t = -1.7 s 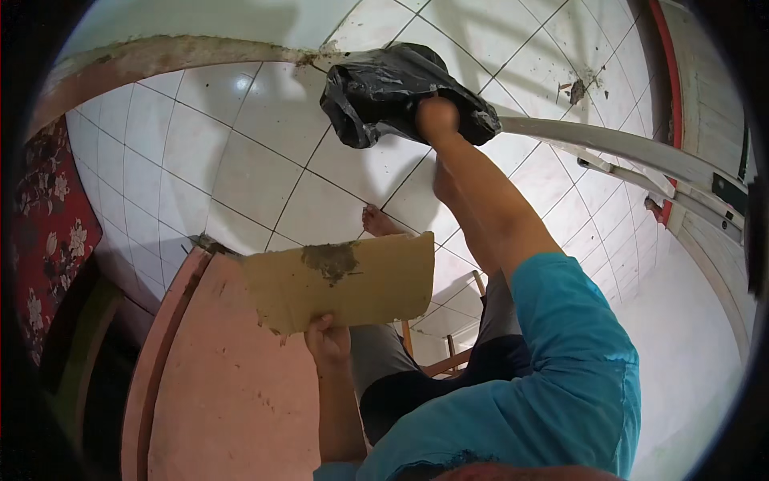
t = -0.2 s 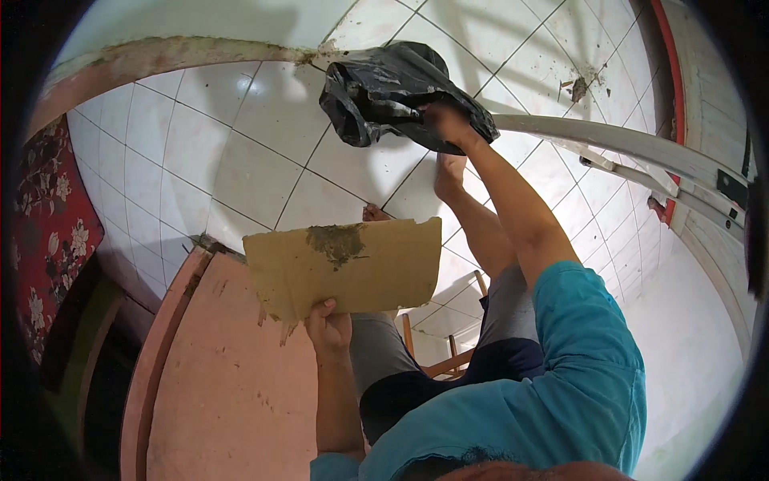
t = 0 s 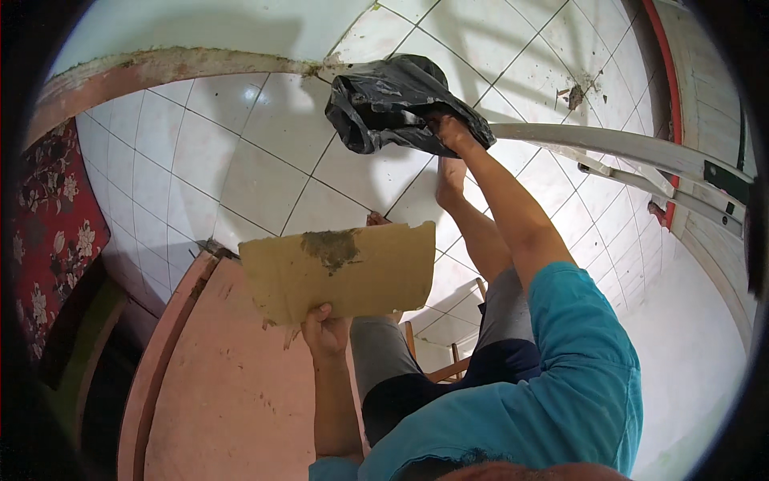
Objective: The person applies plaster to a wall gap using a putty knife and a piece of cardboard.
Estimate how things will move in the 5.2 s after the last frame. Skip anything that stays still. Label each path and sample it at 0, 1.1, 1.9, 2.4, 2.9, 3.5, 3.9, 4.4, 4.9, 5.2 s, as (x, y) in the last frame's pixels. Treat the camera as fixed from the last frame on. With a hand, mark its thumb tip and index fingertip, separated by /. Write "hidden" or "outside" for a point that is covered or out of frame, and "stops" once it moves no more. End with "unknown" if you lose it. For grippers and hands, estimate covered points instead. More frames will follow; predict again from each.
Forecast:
brown cardboard piece: (338, 273) (346, 271) (346, 279) (341, 267) (294, 363) hidden hidden hidden hidden hidden
black-handled putty knife: hidden hidden (434, 130) (464, 126) (709, 191) hidden hidden hidden hidden hidden
left hand: (326, 308)/(317, 277) (333, 303)/(322, 276) (327, 315)/(318, 284) (318, 305)/(308, 276) (283, 400)/(261, 365) unknown
right hand: (428, 120)/(426, 114) (406, 125)/(403, 113) (454, 139)/(450, 130) (481, 142)/(477, 130) (723, 250)/(717, 200) unknown

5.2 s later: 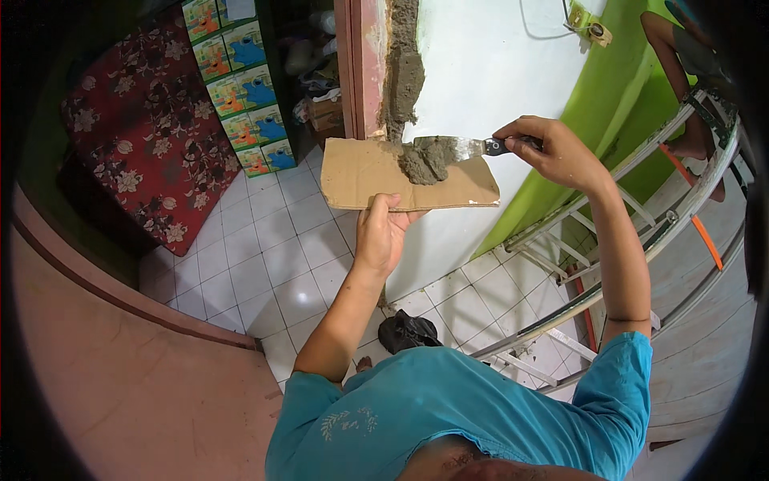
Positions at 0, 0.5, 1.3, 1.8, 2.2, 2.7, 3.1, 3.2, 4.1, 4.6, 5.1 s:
brown cardboard piece: (408, 177) (404, 162) (403, 158) stops
black-handled putty knife: (476, 148) (470, 135) (493, 143) (481, 154) (488, 138) (478, 79) (474, 53) (474, 49) (468, 34) (467, 23) (465, 20)
left hand: (393, 192)/(409, 175) (389, 174)/(402, 157) (390, 168)/(400, 151) (392, 164)/(401, 146) stops
right hand: (512, 142)/(502, 137) (505, 132)/(496, 127) (527, 137)/(518, 137) (513, 146)/(503, 155) (519, 136)/(514, 145) (510, 81)/(507, 94) unknown

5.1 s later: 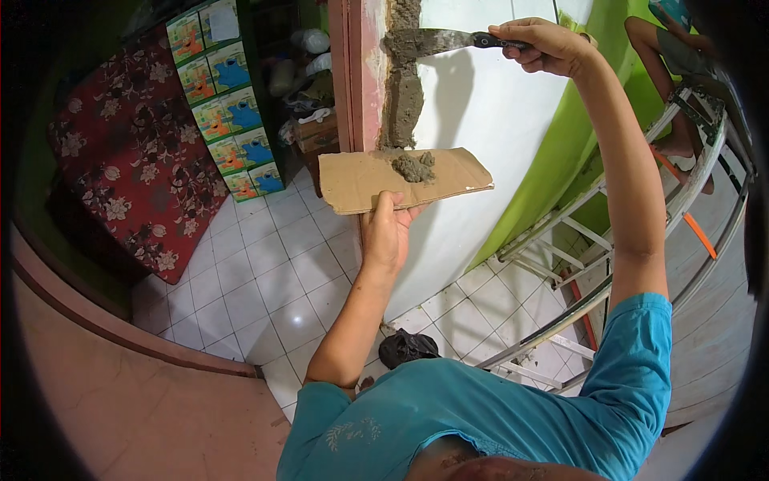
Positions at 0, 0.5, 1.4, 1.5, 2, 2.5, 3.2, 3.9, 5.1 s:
black-handled putty knife: (461, 40) (459, 36) (462, 39) (465, 40) (473, 41) (475, 27) (474, 28) (483, 49) (470, 34)
right hand: (491, 28)/(499, 44) (496, 23)/(501, 36) (493, 27)/(496, 40) (495, 27)/(496, 39) (504, 27)/(503, 39) (511, 14)/(513, 27) (509, 20)/(507, 31) (515, 35)/(514, 48) (502, 22)/(501, 34)

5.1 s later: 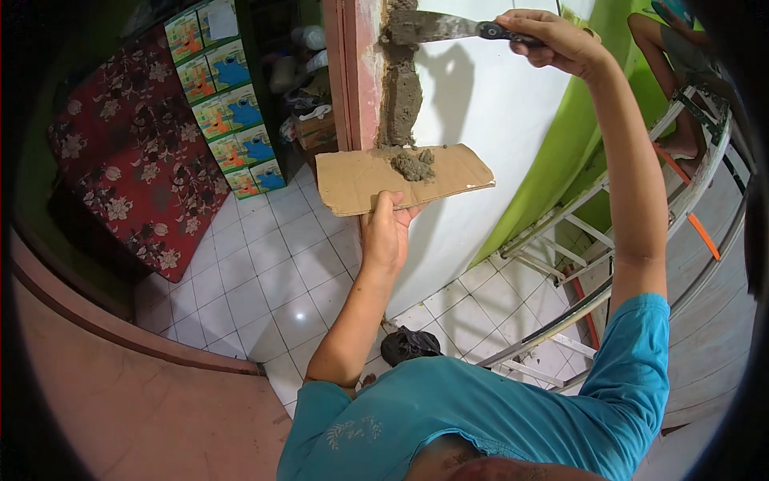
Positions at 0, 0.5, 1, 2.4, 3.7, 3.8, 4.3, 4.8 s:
black-handled putty knife: (469, 29) (474, 26) (475, 31) (459, 47) (479, 56) (479, 57) (474, 15) (459, 16)
right hand: (502, 16)/(501, 29) (509, 21)/(505, 32) (506, 27)/(502, 40) (491, 43)/(493, 61) (510, 46)/(510, 63) (509, 46)/(508, 61) (505, 0)/(505, 15) (494, 5)/(494, 20)

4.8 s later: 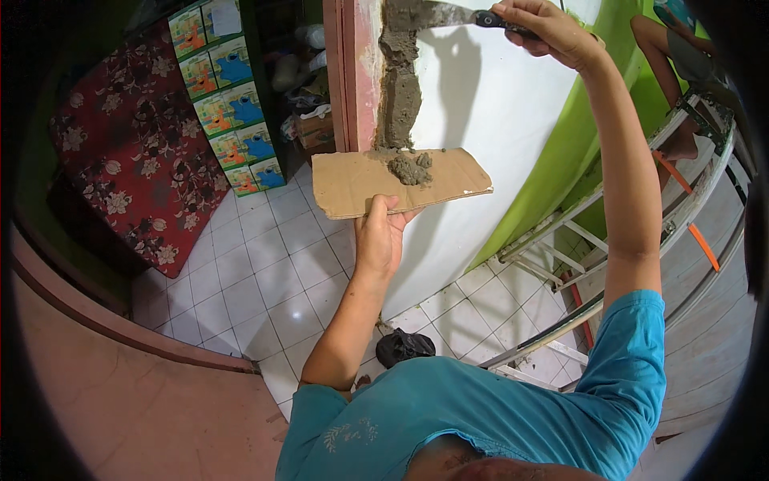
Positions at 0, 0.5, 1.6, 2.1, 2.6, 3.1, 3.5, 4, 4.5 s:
black-handled putty knife: (464, 17) (473, 17) (458, 40) (471, 27) (483, 33) (442, 81) (435, 94) (453, 102) (458, 102)
right hand: (501, 6)/(500, 22) (507, 19)/(504, 34) (494, 32)/(493, 49) (503, 29)/(504, 46) (516, 48)/(506, 49) (457, 134)/(458, 97) (445, 152)/(449, 112) (466, 151)/(472, 117) (497, 121)/(480, 95)

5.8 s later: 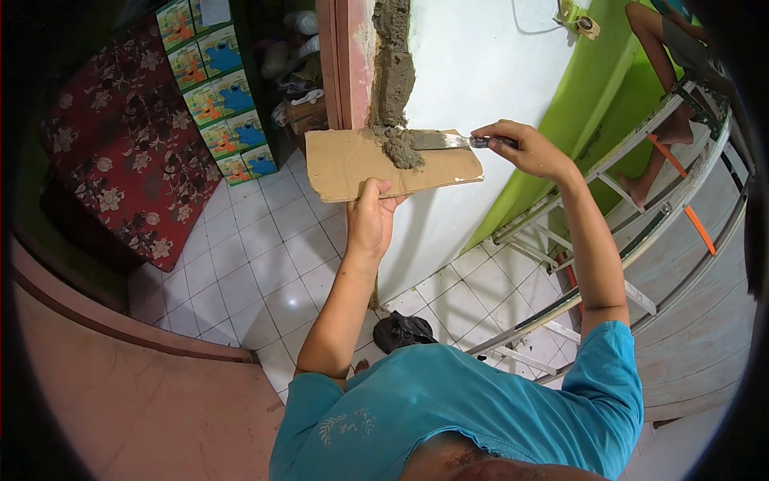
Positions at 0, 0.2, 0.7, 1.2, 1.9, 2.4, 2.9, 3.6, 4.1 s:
black-handled putty knife: (461, 142) (449, 141) (459, 126) (457, 69) (452, 54) (446, 48) (471, 31) (463, 3) (459, 0)
right hand: (491, 143)/(476, 135) (478, 143)/(464, 134) (485, 135)/(471, 126) (486, 76)/(475, 81) (485, 56)/(478, 63) (475, 54)/(477, 60) (501, 36)/(497, 43) outside outside

